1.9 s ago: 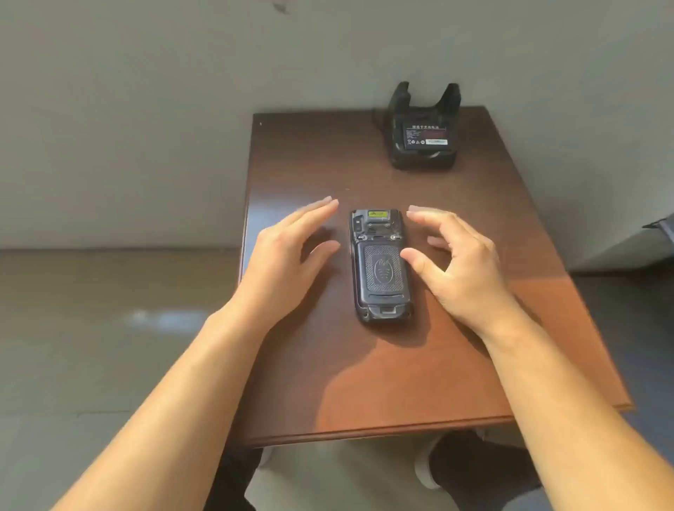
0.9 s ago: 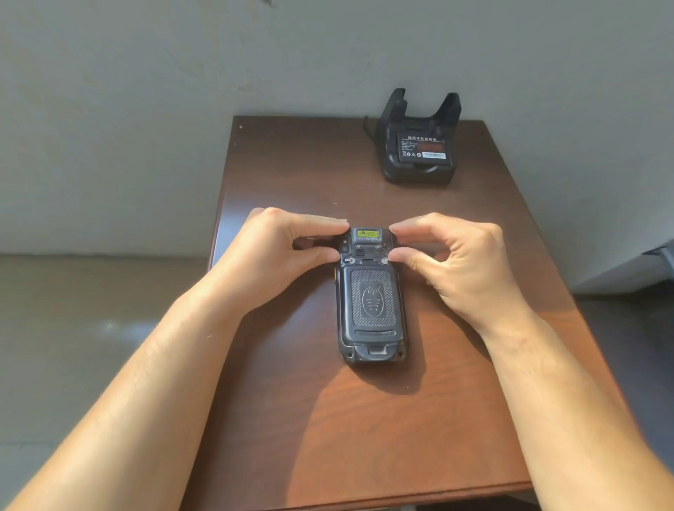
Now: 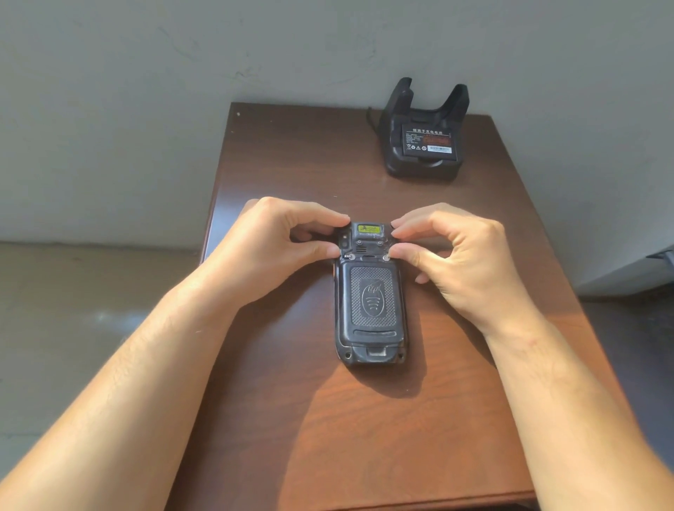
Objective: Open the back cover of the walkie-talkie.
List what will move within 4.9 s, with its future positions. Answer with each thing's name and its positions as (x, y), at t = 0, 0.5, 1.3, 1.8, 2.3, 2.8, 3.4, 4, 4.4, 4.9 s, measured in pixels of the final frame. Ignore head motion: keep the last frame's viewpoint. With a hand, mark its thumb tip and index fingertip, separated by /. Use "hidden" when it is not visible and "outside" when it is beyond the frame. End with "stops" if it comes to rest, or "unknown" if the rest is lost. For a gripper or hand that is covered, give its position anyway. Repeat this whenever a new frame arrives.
black textured back cover: (372, 301) (372, 301) (372, 301) (372, 301) (372, 301) (372, 301) (368, 292) (375, 295) (443, 273) (461, 313)
left hand: (335, 252)/(347, 220) (337, 249)/(350, 216) (338, 248)/(353, 217) (338, 246)/(353, 217) (337, 244)/(353, 214) (338, 241)/(349, 214) (344, 241)/(355, 215) stops
right hand: (393, 250)/(398, 237) (396, 247)/(397, 246) (404, 270)/(384, 255) (341, 245)/(355, 221) (344, 242)/(351, 216) (395, 238)/(389, 217) (328, 310)/(365, 257) (368, 266)/(374, 241) (454, 230)/(439, 229) (460, 273)/(451, 274)

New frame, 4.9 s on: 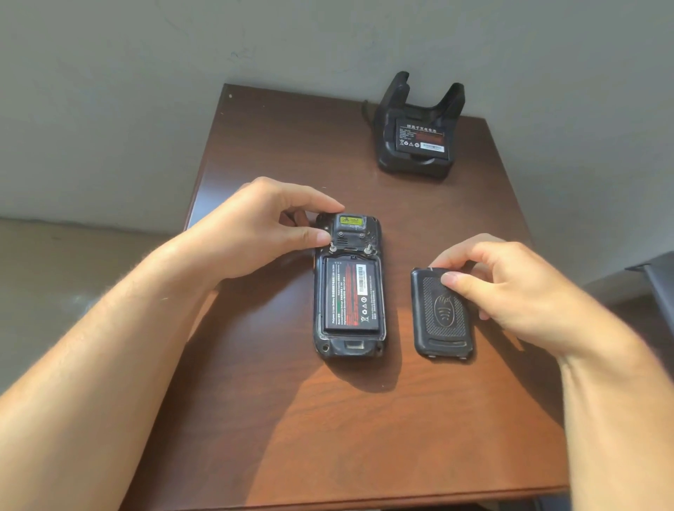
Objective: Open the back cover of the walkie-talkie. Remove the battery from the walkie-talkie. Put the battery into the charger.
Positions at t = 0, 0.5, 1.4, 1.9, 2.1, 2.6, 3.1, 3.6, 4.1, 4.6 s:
black battery with red and white label: (352, 294) (352, 294) (349, 294) (349, 293) (348, 291) (351, 294) (349, 294) (425, 220) (440, 218) (443, 223)
right hand: (444, 273)/(434, 274) (438, 276)/(439, 266) (350, 330)/(330, 251) (364, 330)/(345, 251) (360, 332)/(331, 248) (364, 330)/(342, 261) (352, 334)/(337, 258) (414, 246)/(422, 182) (416, 219)/(472, 214) (419, 145)/(426, 98)

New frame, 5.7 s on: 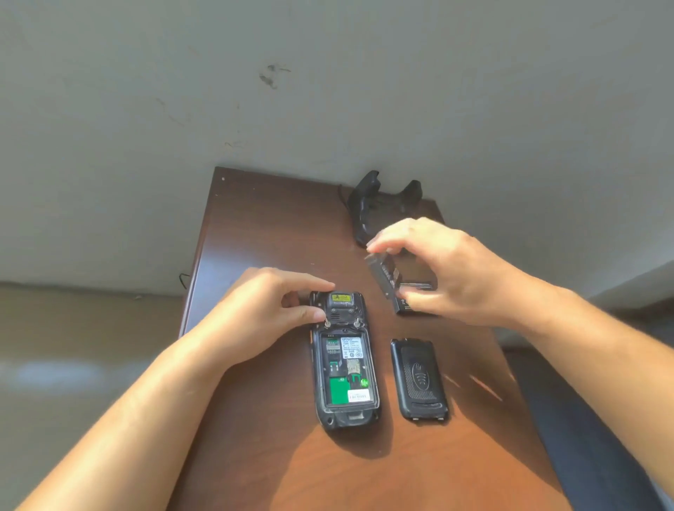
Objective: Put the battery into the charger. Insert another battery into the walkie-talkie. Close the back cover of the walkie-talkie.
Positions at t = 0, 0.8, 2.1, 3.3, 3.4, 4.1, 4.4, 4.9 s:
black textured back cover: (419, 378) (419, 378) (419, 378) (356, 352) (351, 360) (347, 362) stops
black battery with white heading on label: (385, 281) (348, 372) (346, 366) hidden hidden hidden hidden hidden
left hand: (324, 315)/(335, 286) (325, 310)/(335, 281) (323, 311)/(334, 285) (323, 310)/(333, 287) (321, 310)/(332, 287) (324, 310)/(333, 286) (329, 302)/(334, 285) (337, 326)/(339, 290)
right hand: (404, 289)/(372, 251) (379, 405)/(328, 392) (427, 322)/(427, 285) (364, 333)/(371, 309) (355, 339)/(361, 314) (347, 349)/(351, 321) (347, 350)/(356, 316) (386, 318)/(404, 287)

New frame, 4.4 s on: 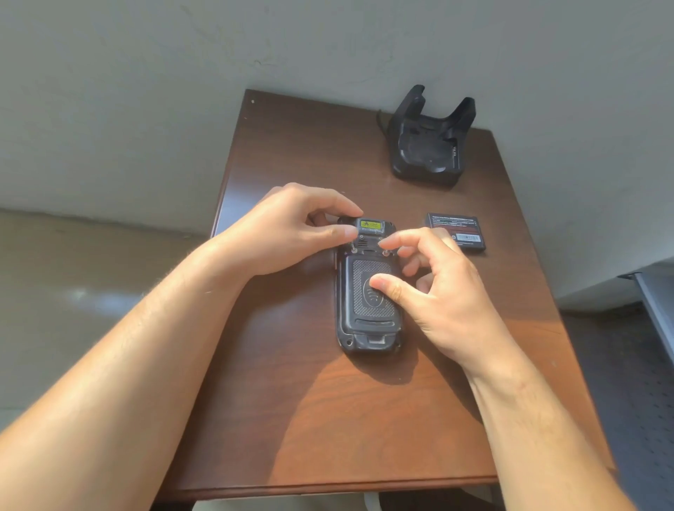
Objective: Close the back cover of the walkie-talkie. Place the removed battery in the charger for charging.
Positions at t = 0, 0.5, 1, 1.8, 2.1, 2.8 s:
black battery with red and white label: (456, 231) (456, 231) (449, 227) (431, 119) (437, 135) (434, 147)
left hand: (356, 228)/(363, 212) (363, 254)/(368, 217) stops
right hand: (372, 279)/(384, 245) (419, 249)/(443, 218) (438, 245)/(427, 204) (433, 144)/(424, 108) (435, 156)/(425, 121) (430, 164)/(422, 138)

